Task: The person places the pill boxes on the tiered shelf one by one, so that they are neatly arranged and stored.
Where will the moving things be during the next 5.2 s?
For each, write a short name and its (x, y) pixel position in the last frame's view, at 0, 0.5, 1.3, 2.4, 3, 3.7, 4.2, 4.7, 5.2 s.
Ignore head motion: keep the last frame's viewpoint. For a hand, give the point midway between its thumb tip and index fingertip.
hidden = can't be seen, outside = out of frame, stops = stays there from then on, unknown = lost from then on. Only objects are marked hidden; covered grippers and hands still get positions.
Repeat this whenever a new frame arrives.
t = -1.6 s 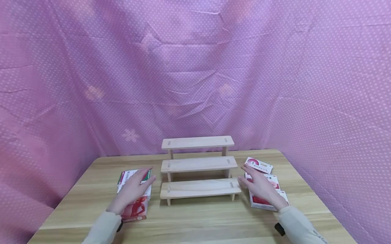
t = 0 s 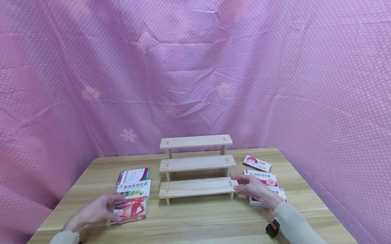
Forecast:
red pill box: (129, 209) (130, 209) (130, 205) (142, 166) (165, 155) (186, 144) (196, 141) (203, 138) (210, 137)
left hand: (122, 210) (121, 214) (121, 212) (135, 165) (155, 156) (175, 145) (185, 142) (193, 139) (200, 137)

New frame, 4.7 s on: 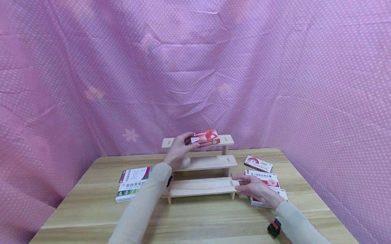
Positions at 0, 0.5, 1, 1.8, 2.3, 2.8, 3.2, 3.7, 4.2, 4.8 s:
red pill box: (205, 138) (211, 137) (213, 138) stops
left hand: (195, 139) (201, 137) (203, 135) (204, 136) (201, 136) (190, 141) (176, 148) (160, 158) (148, 167) (136, 180)

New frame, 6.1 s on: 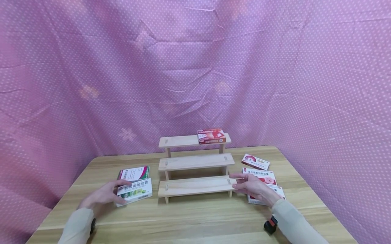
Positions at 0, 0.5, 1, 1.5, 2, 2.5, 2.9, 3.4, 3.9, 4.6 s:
white pill box with green pictures: (134, 190) (134, 187) (135, 172) (140, 156) (151, 147) (164, 145) (171, 141) (176, 137) (180, 137) (181, 138)
left hand: (127, 193) (125, 188) (126, 174) (131, 162) (141, 152) (154, 150) (160, 145) (165, 140) (169, 137) (169, 137)

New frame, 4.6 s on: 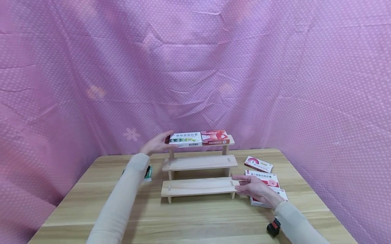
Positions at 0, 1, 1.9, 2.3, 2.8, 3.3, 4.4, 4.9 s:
white pill box with magenta and green ends: (148, 174) (148, 174) (148, 174) (148, 174) (148, 174) (148, 174) (139, 175) (139, 178)
left hand: (173, 138) (174, 138) (162, 140) (151, 147) (141, 159) (136, 166) (133, 177) (131, 179)

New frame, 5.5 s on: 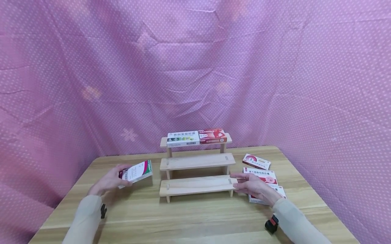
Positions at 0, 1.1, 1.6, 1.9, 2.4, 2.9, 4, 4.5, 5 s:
white pill box with magenta and green ends: (136, 173) (144, 162) (153, 162) (162, 165) (172, 164) (180, 163) (184, 161) stops
left hand: (130, 175) (138, 166) (145, 165) (152, 167) (163, 165) (169, 164) (174, 163) stops

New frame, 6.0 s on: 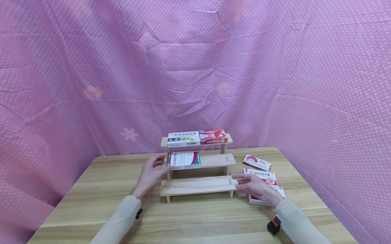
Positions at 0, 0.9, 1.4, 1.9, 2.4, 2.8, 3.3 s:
left hand: (167, 161) (159, 174) (164, 185) stops
right hand: (231, 181) (259, 182) (272, 186) (269, 189) (268, 196) (267, 200) (272, 192)

